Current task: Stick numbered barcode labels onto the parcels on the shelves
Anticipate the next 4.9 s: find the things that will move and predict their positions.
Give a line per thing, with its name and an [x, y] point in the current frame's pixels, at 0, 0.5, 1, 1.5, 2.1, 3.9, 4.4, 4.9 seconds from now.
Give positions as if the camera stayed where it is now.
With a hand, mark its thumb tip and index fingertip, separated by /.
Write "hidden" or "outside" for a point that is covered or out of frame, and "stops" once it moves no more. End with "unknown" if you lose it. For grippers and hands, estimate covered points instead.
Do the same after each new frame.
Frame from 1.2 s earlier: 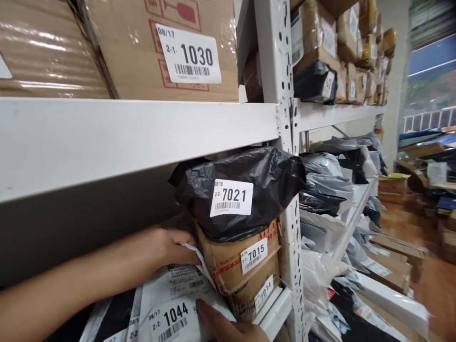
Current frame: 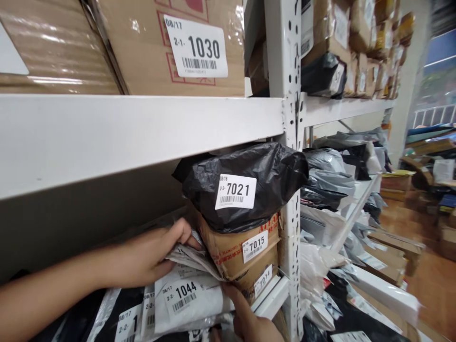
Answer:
white mailer bag 1044: [187, 293] [188, 287] [183, 283] stops
silvery plastic parcel: hidden hidden hidden outside outside outside [271, 335] outside
left hand: [171, 257]/[189, 250] [196, 269]/[205, 265] outside outside unknown

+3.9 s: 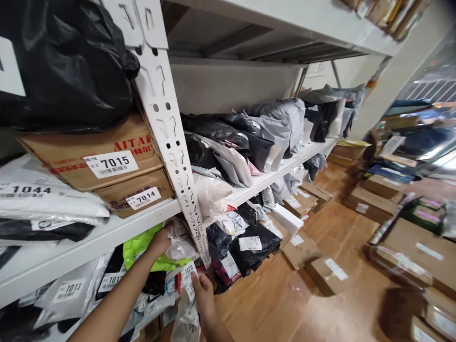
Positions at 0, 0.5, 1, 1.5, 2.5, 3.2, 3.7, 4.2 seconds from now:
strip of numbered barcode labels: [188, 299] [197, 300] [179, 281] [171, 284] [197, 300] outside outside outside
barcode label 1020: [188, 272] [196, 279] [183, 261] [173, 246] hidden hidden hidden hidden
left hand: [165, 238]/[175, 220] [187, 252]/[183, 238] [170, 249]/[180, 236] [175, 250]/[177, 243] [177, 247]/[180, 237] [201, 311]/[198, 301] [203, 327]/[213, 337] [221, 340]/[221, 334]
right hand: [195, 273]/[192, 285] [204, 282]/[198, 292] [185, 253]/[181, 257] [182, 250]/[176, 255] [204, 284]/[201, 294] [210, 314]/[205, 320] outside outside/[223, 337]

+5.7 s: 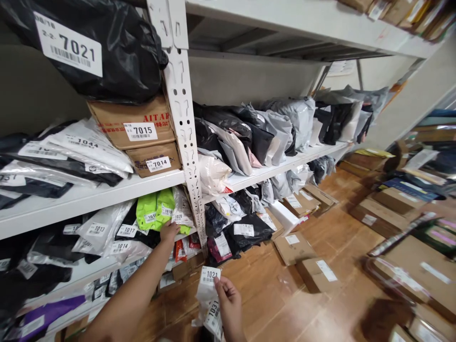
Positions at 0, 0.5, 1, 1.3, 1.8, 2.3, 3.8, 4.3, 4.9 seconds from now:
strip of numbered barcode labels: [209, 299] [210, 300] [208, 296] [206, 286] [201, 268] [199, 265] [195, 259] [184, 242] [184, 241]
right hand: [216, 277]/[211, 277] [217, 275]/[210, 276] [214, 275]/[208, 278] [214, 269]/[209, 270] [208, 252]/[204, 254] [207, 247]/[203, 250] [201, 242]/[197, 244] [187, 231]/[185, 233] [181, 231]/[178, 229]

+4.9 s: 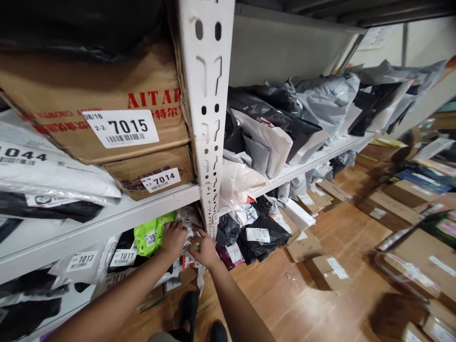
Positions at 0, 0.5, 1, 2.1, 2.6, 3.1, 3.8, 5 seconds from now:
strip of numbered barcode labels: [195, 261] [198, 263] [198, 266] [203, 264] [200, 272] [205, 276] [203, 280] [178, 266]
barcode label 1020: hidden hidden hidden [195, 238] [196, 243] [199, 251] [196, 256] hidden
left hand: [181, 230]/[184, 233] [185, 233]/[189, 232] [186, 238]/[187, 241] [174, 232]/[175, 241] [188, 249]/[183, 255] [195, 253]/[194, 263] [197, 264]/[192, 264] [165, 251]/[170, 246]
right hand: [191, 248]/[187, 245] [190, 247]/[187, 246] [189, 248]/[187, 248] [200, 239]/[199, 242] [201, 243]/[200, 249] [202, 252]/[203, 246] [203, 251]/[205, 251] [198, 245]/[196, 235]

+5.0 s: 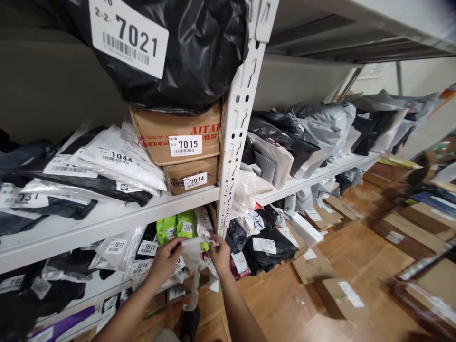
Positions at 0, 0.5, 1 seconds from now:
strip of numbered barcode labels: [192, 261] [199, 306] outside
left hand: [184, 244]/[187, 242] [179, 311]/[180, 313] [197, 336]/[199, 331]
right hand: [210, 246]/[207, 237] [215, 284]/[211, 292] outside/[236, 321]

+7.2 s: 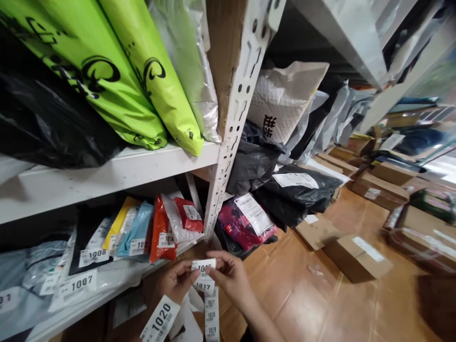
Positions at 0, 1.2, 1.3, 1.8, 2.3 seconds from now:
strip of numbered barcode labels: [208, 299] [193, 267] [194, 265] [190, 265] [189, 265]
barcode label 1020: [160, 320] [134, 256] [134, 256] [132, 257] [132, 259]
small clear plastic packet: [175, 220] [169, 226] stops
left hand: [199, 268]/[199, 265] [152, 233]/[169, 227] [154, 233]/[169, 227] [152, 234]/[167, 229] [151, 233]/[166, 230]
right hand: [206, 266]/[207, 254] [184, 238]/[179, 239] [183, 238]/[178, 239] [196, 228]/[190, 228] [192, 231]/[187, 230]

